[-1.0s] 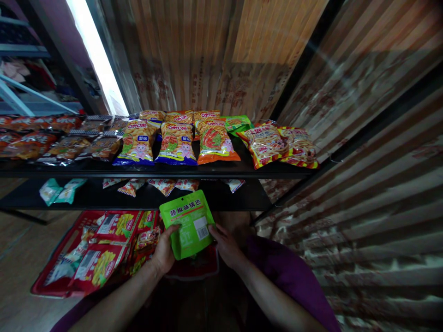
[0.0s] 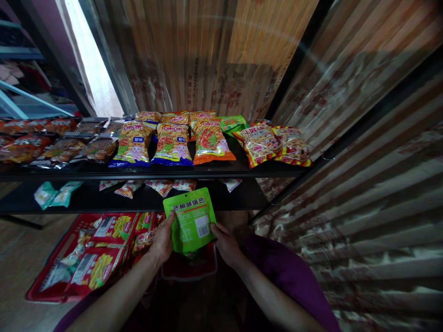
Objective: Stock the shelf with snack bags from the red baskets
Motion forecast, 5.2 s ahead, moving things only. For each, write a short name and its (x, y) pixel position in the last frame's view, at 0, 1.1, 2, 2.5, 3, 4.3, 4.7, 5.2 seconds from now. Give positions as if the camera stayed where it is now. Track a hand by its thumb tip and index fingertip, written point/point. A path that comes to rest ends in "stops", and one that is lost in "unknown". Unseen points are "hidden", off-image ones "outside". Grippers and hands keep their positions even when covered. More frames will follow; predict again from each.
green rice-crisp pouch: (190, 220) (194, 230) (203, 220) (202, 221) (211, 225) (233, 121) (247, 119) (250, 133)
yellow and red striped snack bag: (258, 145) (258, 145) (258, 145) (258, 145) (258, 145) (263, 136) (296, 118) (292, 122)
left hand: (176, 213)/(182, 212) (193, 233)/(193, 233) (204, 242)/(206, 227) (189, 226)/(190, 222) (208, 240)/(205, 230) (228, 133)/(226, 125) (245, 127)/(242, 122) (247, 139)/(245, 133)
right hand: (211, 225)/(206, 224) (196, 247)/(200, 222) (208, 236)/(203, 221) (220, 221)/(206, 223) unknown

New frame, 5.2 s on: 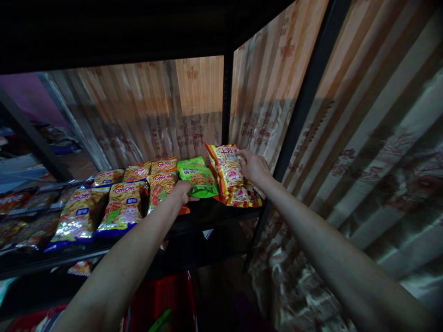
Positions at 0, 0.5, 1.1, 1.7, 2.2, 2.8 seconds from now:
green rice-crisp pouch: (198, 181) (199, 185) (200, 190) (200, 186) (198, 176) (195, 179)
yellow and red striped snack bag: (228, 168) (223, 169) (222, 169) (224, 166) (225, 165) (216, 163)
left hand: (196, 187)/(194, 181) (197, 188)/(185, 178) (209, 205)/(209, 188) (208, 195)/(212, 186) (200, 183)/(204, 180) (202, 191)/(204, 188)
right hand: (242, 158)/(236, 153) (237, 159)/(232, 154) (235, 159)/(229, 155) (238, 157)/(233, 152) (239, 156)/(234, 151) (227, 153)/(222, 149)

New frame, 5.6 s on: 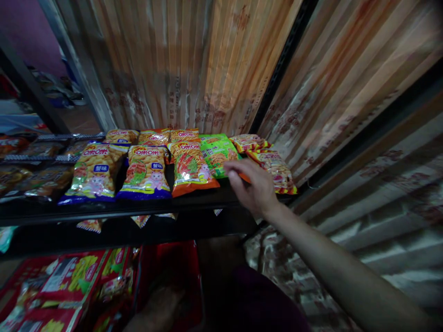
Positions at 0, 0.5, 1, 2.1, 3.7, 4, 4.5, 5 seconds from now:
green rice-crisp pouch: (166, 284) (166, 284) (163, 277) (166, 276) (162, 266) (168, 260) (169, 258) (165, 256)
left hand: (186, 315)/(188, 304) outside outside (153, 276)/(151, 267) (153, 270)/(153, 269) (144, 267)/(146, 257) (155, 284)/(157, 268) (153, 278)/(155, 266)

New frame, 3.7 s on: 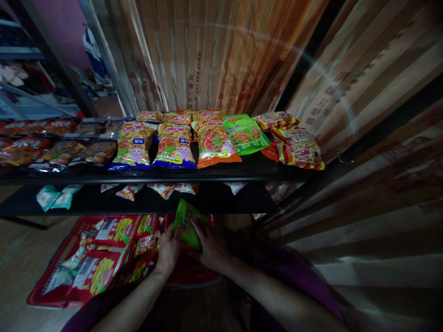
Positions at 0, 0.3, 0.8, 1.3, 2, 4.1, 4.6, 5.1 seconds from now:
green rice-crisp pouch: (190, 225) (195, 219) (195, 218) (192, 217) (197, 221) (275, 133) (279, 134) (283, 130)
left hand: (184, 225)/(183, 225) (178, 221)/(177, 215) (188, 232)/(187, 224) (186, 229)/(186, 222) (194, 237)/(192, 226) (251, 140)/(244, 123) unknown
right hand: (193, 255)/(192, 220) (200, 226)/(197, 215) (206, 222)/(199, 221) (204, 224)/(202, 217) (209, 231)/(205, 219) (275, 148)/(278, 138) (283, 137)/(281, 130) (291, 134)/(284, 129)

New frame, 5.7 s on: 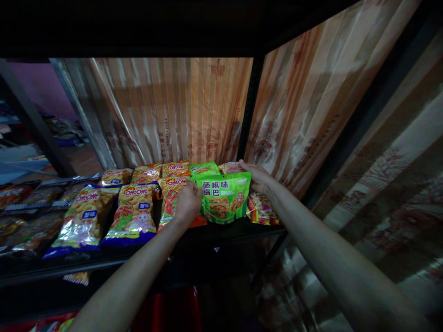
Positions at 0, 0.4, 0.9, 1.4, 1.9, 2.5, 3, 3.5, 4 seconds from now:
green rice-crisp pouch: (224, 197) (221, 196) (220, 199) (221, 198) (218, 200) (217, 199) (214, 197) stops
left hand: (201, 189)/(199, 194) (199, 188)/(195, 181) (219, 217)/(214, 200) (221, 223)/(217, 202) (218, 224)/(215, 201) (218, 217)/(217, 199) (215, 211)/(214, 195) (210, 212)/(209, 196) (213, 215)/(209, 197)
right hand: (237, 162)/(229, 167) (228, 180)/(237, 159) (222, 181)/(224, 169) (226, 179)/(228, 169) (218, 177)/(216, 170) (208, 170)/(206, 171) (208, 165)/(206, 167) (214, 162)/(213, 156) (229, 209)/(229, 195)

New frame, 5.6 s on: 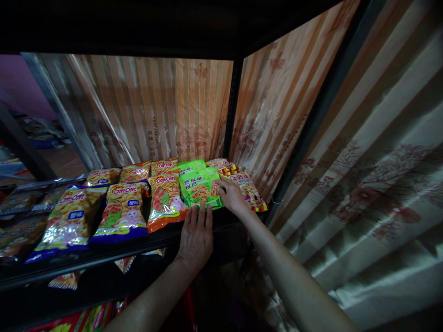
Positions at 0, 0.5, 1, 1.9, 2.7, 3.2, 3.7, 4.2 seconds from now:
yellow and red striped snack bag: (219, 165) (219, 165) (219, 165) (219, 165) (220, 166) (223, 159) (212, 154) (194, 169)
yellow and red striped snack bag: (247, 191) (242, 189) (239, 189) (245, 185) (221, 199) (216, 193) (215, 201) (208, 227)
left hand: (207, 226)/(211, 207) (210, 225)/(214, 206) (227, 241)/(230, 223) (233, 217)/(228, 201) (218, 197)/(212, 189) (209, 191)/(210, 188) (210, 200)/(209, 195) (201, 220)/(200, 212)
right hand: (219, 187)/(212, 182) (240, 192)/(234, 187) (237, 193)/(244, 176) (243, 185)/(253, 166) (231, 174)/(225, 163) (232, 161)/(228, 157) (227, 157)/(221, 153) (204, 168)/(196, 165)

